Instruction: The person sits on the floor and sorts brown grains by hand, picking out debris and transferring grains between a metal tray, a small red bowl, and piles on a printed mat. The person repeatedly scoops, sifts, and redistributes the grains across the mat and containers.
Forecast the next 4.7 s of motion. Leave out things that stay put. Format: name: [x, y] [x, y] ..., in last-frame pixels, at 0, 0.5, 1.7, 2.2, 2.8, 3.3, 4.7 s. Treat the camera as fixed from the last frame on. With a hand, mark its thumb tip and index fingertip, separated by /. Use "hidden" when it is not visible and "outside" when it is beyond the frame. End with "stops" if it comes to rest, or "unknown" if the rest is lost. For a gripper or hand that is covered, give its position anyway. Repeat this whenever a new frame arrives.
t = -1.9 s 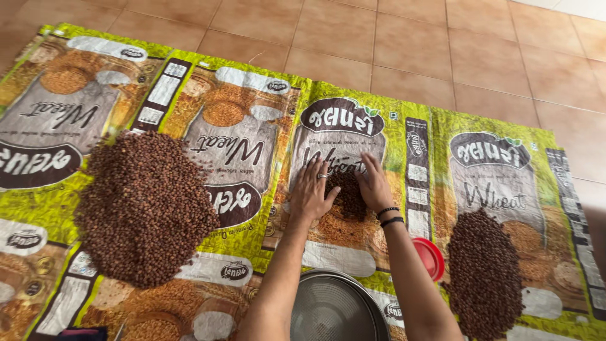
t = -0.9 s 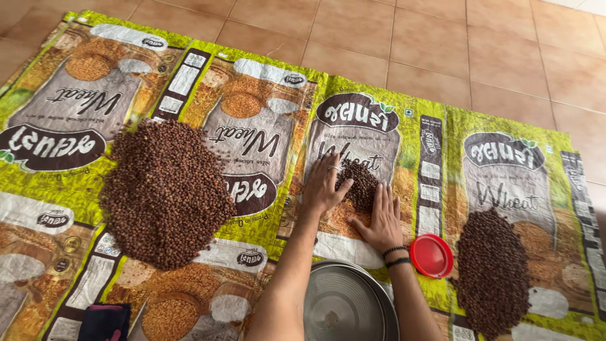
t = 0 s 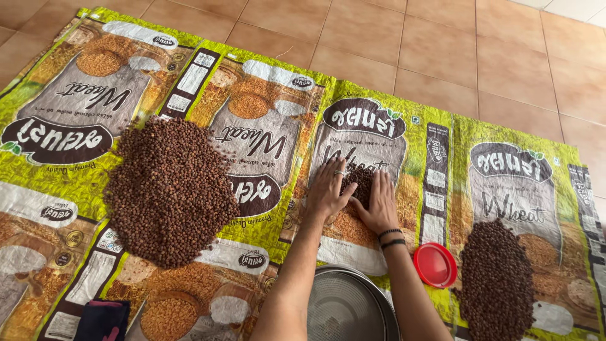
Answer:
small pile of dark grains: [360, 185] [355, 186] [358, 185] [371, 193] stops
small red bowl: [435, 265] [435, 265] [435, 265] [440, 272] [260, 308] [263, 321] [263, 321]
left hand: [355, 184]/[341, 158] [356, 184]/[341, 157] [351, 180]/[344, 158] [279, 245]/[283, 235] [182, 227]/[181, 219] [178, 221]/[146, 205] [174, 190]/[158, 181]
right hand: [353, 199]/[379, 171] [355, 174]/[364, 154] [393, 197]/[400, 182] [433, 283]/[429, 272] outside [251, 290]/[254, 271] [201, 203]/[209, 173]

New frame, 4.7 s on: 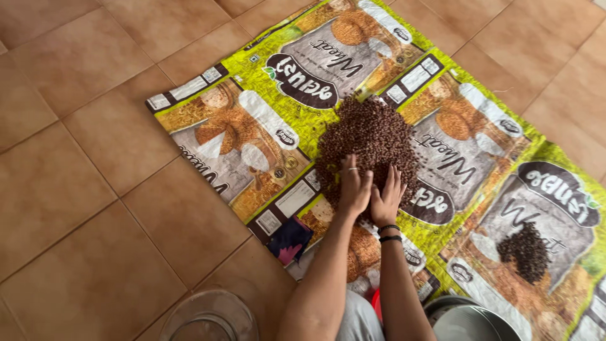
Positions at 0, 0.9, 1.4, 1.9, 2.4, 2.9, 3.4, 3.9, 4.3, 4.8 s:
handful of brown grains: [373, 176] [363, 164] [366, 174] [395, 209] outside outside outside outside outside [470, 339]
left hand: [369, 170]/[352, 155] [355, 156]/[350, 145] [349, 157]/[363, 155] [381, 183]/[394, 192] outside outside outside/[457, 335] outside outside/[440, 338] outside
right hand: [372, 187]/[389, 167] [372, 168]/[375, 151] [392, 164]/[379, 157] [431, 204]/[418, 204] outside outside outside outside outside outside

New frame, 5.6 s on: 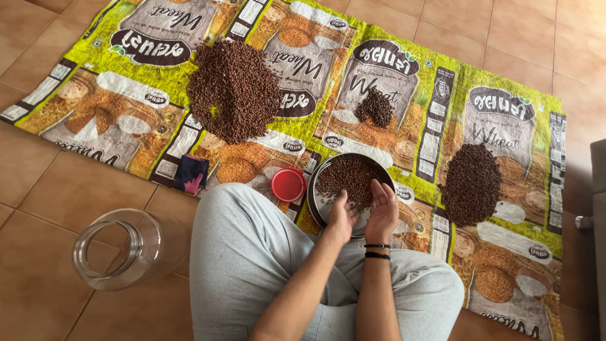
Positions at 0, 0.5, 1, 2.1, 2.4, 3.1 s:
handful of brown grains: hidden hidden hidden [239, 92] [239, 94] [251, 91]
left hand: [343, 190]/[350, 198] [291, 121]/[291, 119] [225, 116]/[223, 104] [223, 89]/[221, 82] [226, 86]/[231, 81] [229, 73]/[242, 77]
right hand: [394, 197]/[384, 184] [378, 195]/[372, 189] [274, 154]/[276, 143] [247, 97]/[248, 82] [244, 94]/[242, 81] [273, 79]/[261, 82]

